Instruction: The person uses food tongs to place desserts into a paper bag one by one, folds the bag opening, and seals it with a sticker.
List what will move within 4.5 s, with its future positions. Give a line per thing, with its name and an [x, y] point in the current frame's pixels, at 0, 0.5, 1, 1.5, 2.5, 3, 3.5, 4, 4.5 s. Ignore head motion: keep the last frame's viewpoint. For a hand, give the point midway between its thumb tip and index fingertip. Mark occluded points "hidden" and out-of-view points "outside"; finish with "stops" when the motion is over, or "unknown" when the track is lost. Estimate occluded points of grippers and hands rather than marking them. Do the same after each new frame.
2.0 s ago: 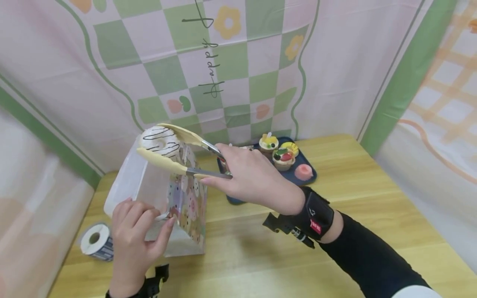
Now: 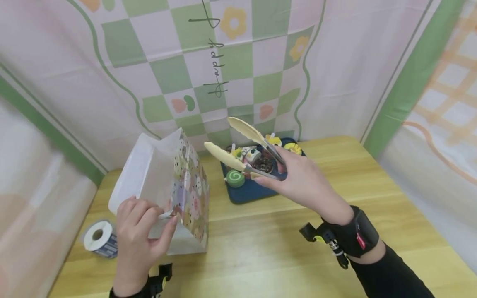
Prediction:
yellow-tipped food tongs: [252, 155] [276, 160] [292, 163] [304, 167] [316, 178] [317, 182] [318, 183] stops
right hand: [272, 168] [295, 176] [310, 177] [322, 186] [337, 194] [337, 199] [337, 198] stops

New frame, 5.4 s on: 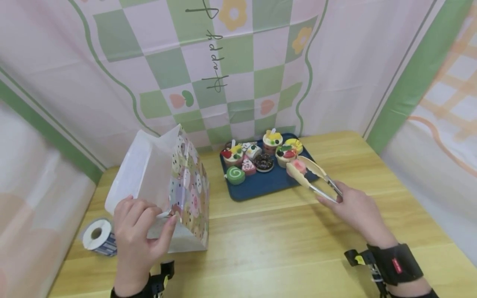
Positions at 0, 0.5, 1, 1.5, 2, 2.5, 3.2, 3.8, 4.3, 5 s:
yellow-tipped food tongs: [316, 180] [312, 176] [309, 164] [306, 153] [300, 144] [287, 140] [264, 139] [241, 142] [211, 151] [184, 163]
round pink dessert: [298, 168] [294, 162] [290, 151] [284, 139] [276, 130] [259, 126] [235, 126] [209, 131] [181, 140] [149, 157]
right hand: [335, 189] [333, 185] [328, 179] [326, 170] [321, 162] [309, 149] [285, 154] [265, 161] [240, 164] [214, 176]

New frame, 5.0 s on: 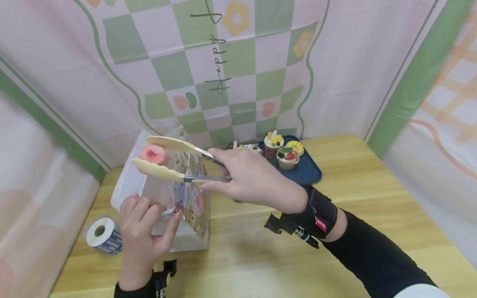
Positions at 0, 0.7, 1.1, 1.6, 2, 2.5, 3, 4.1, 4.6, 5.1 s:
yellow-tipped food tongs: [186, 162] [188, 167] [194, 167] [199, 164] [229, 152] [242, 166] [244, 175] [245, 182] [246, 183] [247, 185]
right hand: [216, 175] [219, 178] [222, 176] [228, 176] [253, 165] [265, 180] [266, 185] [268, 189] [268, 190] [270, 192]

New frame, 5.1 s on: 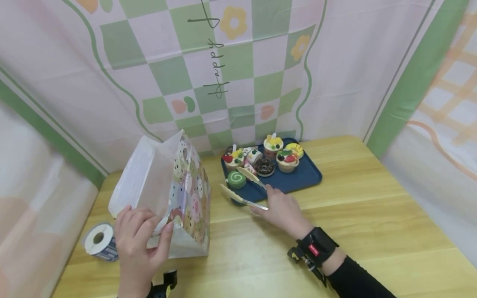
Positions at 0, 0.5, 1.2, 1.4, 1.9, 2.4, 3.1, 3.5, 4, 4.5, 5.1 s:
yellow-tipped food tongs: [246, 189] [246, 189] [248, 189] [249, 187] [252, 178] [251, 172] [244, 157] [232, 155] [219, 154] [198, 158] [185, 166]
green swirl roll cake: [236, 180] [236, 180] [236, 178] [236, 177] [236, 166] [233, 159] [219, 145] [204, 141] [185, 144] [161, 153] [146, 164]
right hand: [269, 196] [269, 196] [270, 195] [272, 194] [274, 186] [273, 183] [265, 170] [255, 164] [244, 163] [226, 171] [214, 178]

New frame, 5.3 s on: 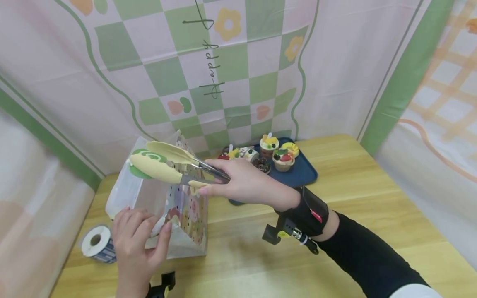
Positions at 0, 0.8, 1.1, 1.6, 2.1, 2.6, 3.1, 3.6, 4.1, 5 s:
yellow-tipped food tongs: [181, 167] [209, 154] [228, 153] [246, 156] [258, 159] [266, 164] [270, 169] [269, 173] stops
right hand: [209, 179] [234, 166] [253, 163] [263, 172] [277, 172] [285, 172] [292, 180] [287, 185] stops

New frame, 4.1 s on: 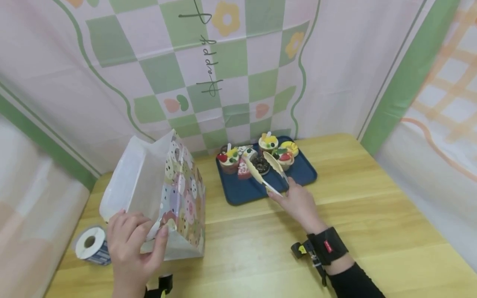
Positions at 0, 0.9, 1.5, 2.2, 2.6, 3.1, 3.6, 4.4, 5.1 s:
yellow-tipped food tongs: [267, 175] [269, 177] [268, 176] [267, 177] [270, 176] [268, 173] [266, 170] [260, 162] [246, 152]
chocolate sprinkle donut: [260, 166] [260, 166] [260, 165] [258, 165] [262, 160] [258, 157] [250, 154] [240, 144] [220, 133]
right hand: [288, 185] [290, 187] [289, 186] [287, 188] [290, 184] [290, 182] [287, 179] [281, 169] [269, 162]

